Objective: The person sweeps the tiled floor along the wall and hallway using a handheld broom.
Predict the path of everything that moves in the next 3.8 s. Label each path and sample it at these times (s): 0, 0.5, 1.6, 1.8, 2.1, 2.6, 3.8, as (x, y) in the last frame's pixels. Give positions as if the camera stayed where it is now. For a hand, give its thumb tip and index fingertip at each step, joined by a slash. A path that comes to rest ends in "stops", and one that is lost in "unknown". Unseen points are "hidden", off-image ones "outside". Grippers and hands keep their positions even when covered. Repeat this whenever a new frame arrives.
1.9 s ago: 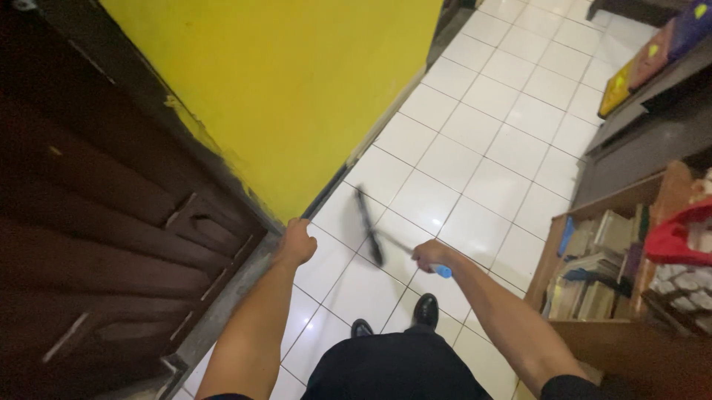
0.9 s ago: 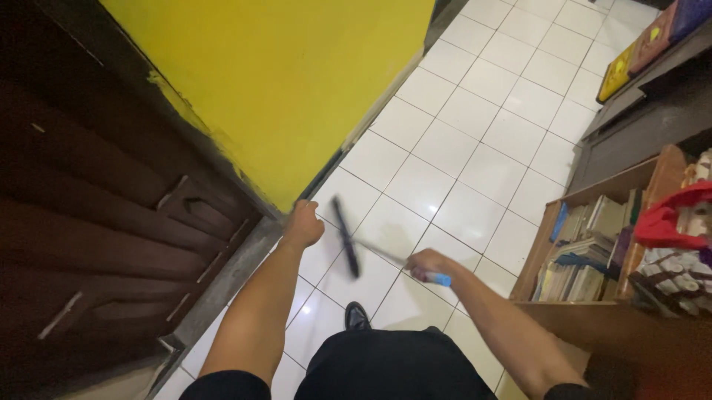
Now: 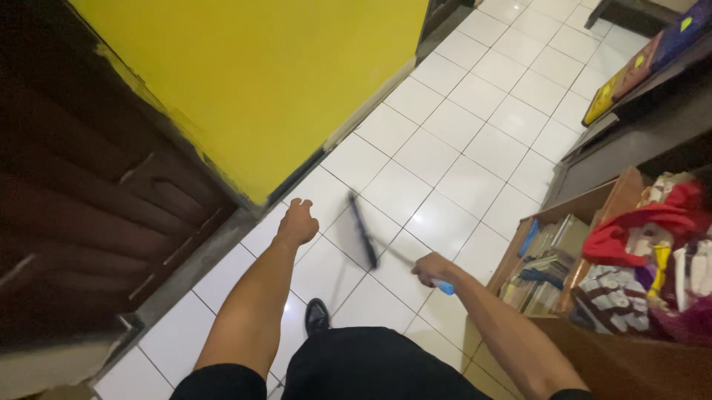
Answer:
black broom with blue-tipped handle: (387, 250) (436, 271) (428, 259) (407, 266) (367, 331) (446, 253) (489, 311)
left hand: (310, 221)/(308, 203) (328, 262)/(325, 242) (324, 290)/(317, 268) (323, 293)/(316, 273) (334, 284)/(328, 263) (338, 285)/(332, 264) (391, 278)/(391, 257)
right hand: (425, 282)/(415, 273) (453, 289)/(459, 298) (438, 296)/(440, 304) (436, 315)/(423, 305) (404, 338)/(402, 343) (449, 285)/(453, 291) (480, 317)/(481, 320)

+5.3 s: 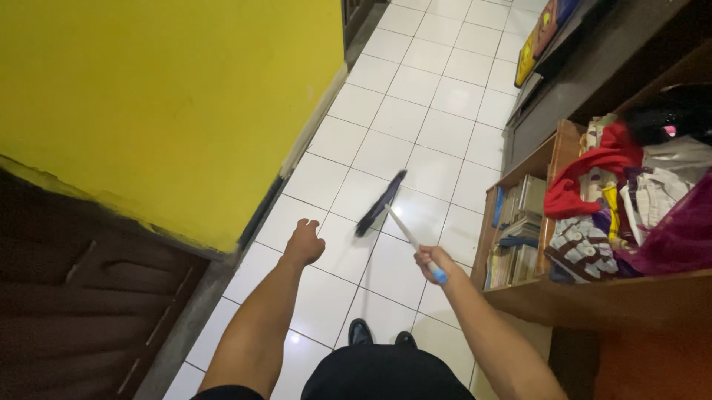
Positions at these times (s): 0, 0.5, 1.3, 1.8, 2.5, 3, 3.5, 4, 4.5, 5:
black broom with blue-tipped handle: (402, 227) (423, 301) (336, 293) (380, 216) (347, 255) (367, 185) (335, 234) (343, 181) (345, 223) (348, 179)
left hand: (320, 241)/(315, 222) (317, 237)/(313, 219) (302, 244)/(298, 227) (276, 244)/(272, 227) (275, 242)/(265, 229) (287, 236)/(273, 225) (272, 241)/(257, 233) (272, 243)/(257, 235) (277, 236)/(262, 228) (278, 227)/(265, 216)
right hand: (416, 243)/(419, 249) (418, 258)/(422, 261) (374, 288)/(371, 295) (386, 246)/(390, 252) (380, 254)/(382, 256) (376, 210)/(382, 216) (356, 225)/(358, 227) (352, 206)/(353, 209) (364, 214)/(366, 214) (362, 200)/(364, 205)

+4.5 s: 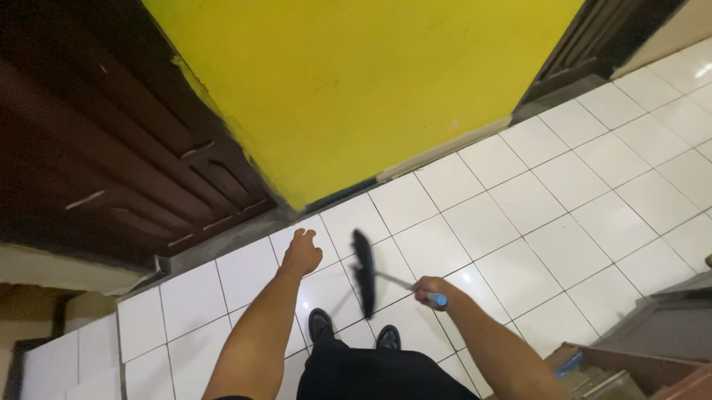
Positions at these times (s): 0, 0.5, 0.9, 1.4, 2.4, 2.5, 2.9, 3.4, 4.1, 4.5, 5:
black broom with blue-tipped handle: (388, 279) (424, 241) (326, 269) (387, 211) (406, 203) (402, 200) (336, 225) (419, 194) (385, 219) (379, 207) (361, 230)
left hand: (316, 251)/(312, 232) (324, 243)/(322, 224) (309, 216)/(307, 198) (279, 200)/(278, 183) (295, 185)/(297, 170) (299, 183)/(301, 168) (307, 185)/(308, 169) (295, 190)/(297, 175) (295, 186)/(297, 171) (301, 186)/(305, 172) (301, 185)/(305, 171)
right hand: (412, 285)/(414, 287) (421, 271)/(419, 276) (350, 277)/(351, 279) (388, 227)/(387, 229) (391, 225)/(392, 232) (389, 220)/(388, 230) (367, 227)/(368, 230) (406, 216)/(405, 221) (394, 226)/(395, 230) (385, 235)/(384, 233) (389, 249)/(388, 250)

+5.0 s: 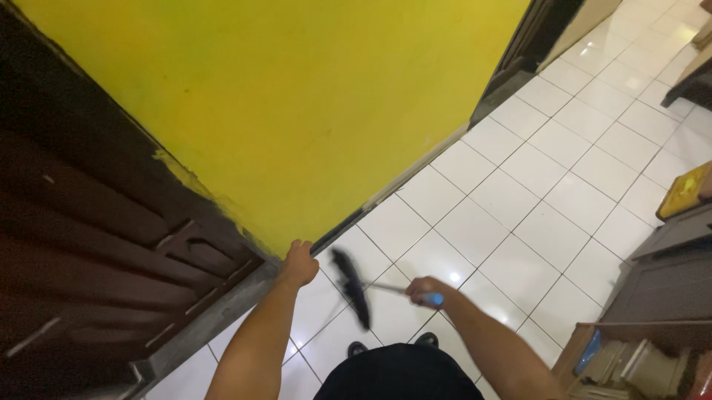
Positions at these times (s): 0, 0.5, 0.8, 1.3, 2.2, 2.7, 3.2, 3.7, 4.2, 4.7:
black broom with blue-tipped handle: (378, 287) (409, 259) (367, 294) (417, 295) (434, 318) (473, 305) (430, 326) (487, 294) (431, 332) (496, 292)
left hand: (310, 261)/(309, 244) (318, 265)/(314, 246) (328, 261)/(326, 244) (347, 272)/(344, 253) (393, 294)/(388, 271) (391, 303)/(384, 282) (398, 302)/(392, 279) (397, 306)/(391, 283) (405, 298)/(400, 277) (404, 302)/(397, 280)
right hand: (412, 299)/(412, 300) (421, 273)/(422, 278) (407, 298)/(406, 303) (437, 310)/(434, 316) (463, 337)/(463, 343) (504, 341)/(488, 327) (468, 339)/(466, 344) (501, 340)/(505, 340) (471, 340)/(470, 345) (505, 320)/(508, 326)

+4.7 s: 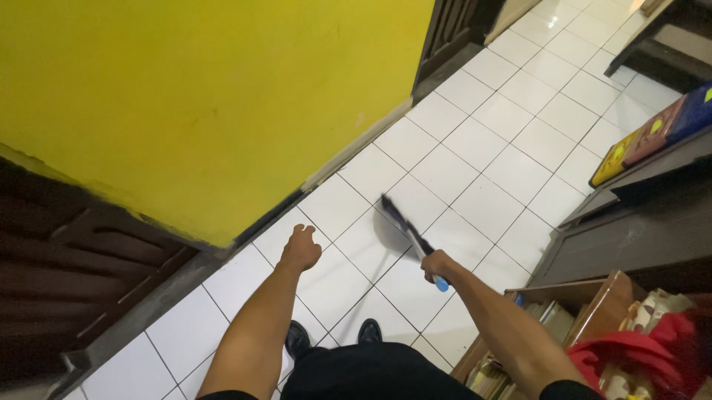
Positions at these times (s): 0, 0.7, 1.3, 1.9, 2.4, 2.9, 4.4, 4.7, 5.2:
black broom with blue-tipped handle: (414, 240) (383, 277) (362, 271) (412, 247) (358, 285) (438, 240) (448, 278) (456, 254) (477, 328)
left hand: (315, 247)/(311, 228) (317, 247)/(312, 230) (316, 255)/(312, 236) (316, 253)/(314, 234) (318, 249)/(317, 230) (323, 248)/(320, 230) (356, 245)/(357, 226) (381, 245)/(384, 227) (397, 242)/(401, 225)
right hand: (421, 264)/(424, 270) (406, 280)/(406, 286) (392, 282)/(392, 286) (414, 274)/(417, 280) (389, 293)/(388, 297) (429, 274)/(429, 280) (445, 281)/(447, 287) (460, 279)/(459, 283) (465, 326)/(467, 330)

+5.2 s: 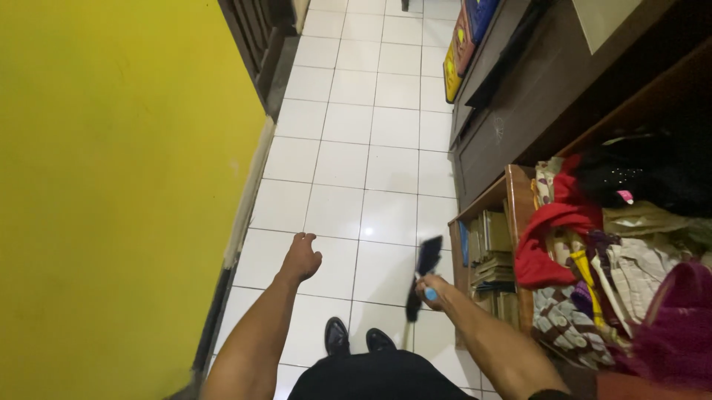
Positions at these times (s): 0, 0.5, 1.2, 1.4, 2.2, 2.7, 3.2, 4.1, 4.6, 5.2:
black broom with blue-tipped handle: (425, 272) (406, 257) (351, 227) (379, 224) (365, 211) (412, 220) (400, 188) (416, 198) (377, 178) (418, 209)
left hand: (316, 253)/(311, 236) (314, 246)/(312, 230) (281, 222)/(282, 205) (275, 218)/(275, 200) (282, 213)/(280, 196) (288, 216)/(281, 201) (292, 217)/(283, 201) (297, 215)/(290, 200) (296, 215)/(288, 200) (294, 224)/(286, 208)
right hand: (416, 277)/(419, 279) (420, 270)/(417, 272) (374, 244)/(374, 249) (391, 238)/(389, 242) (394, 227)/(394, 232) (402, 221)/(402, 224) (403, 200)/(401, 201) (408, 207)/(411, 207) (402, 188)/(404, 191) (403, 199)/(411, 197)

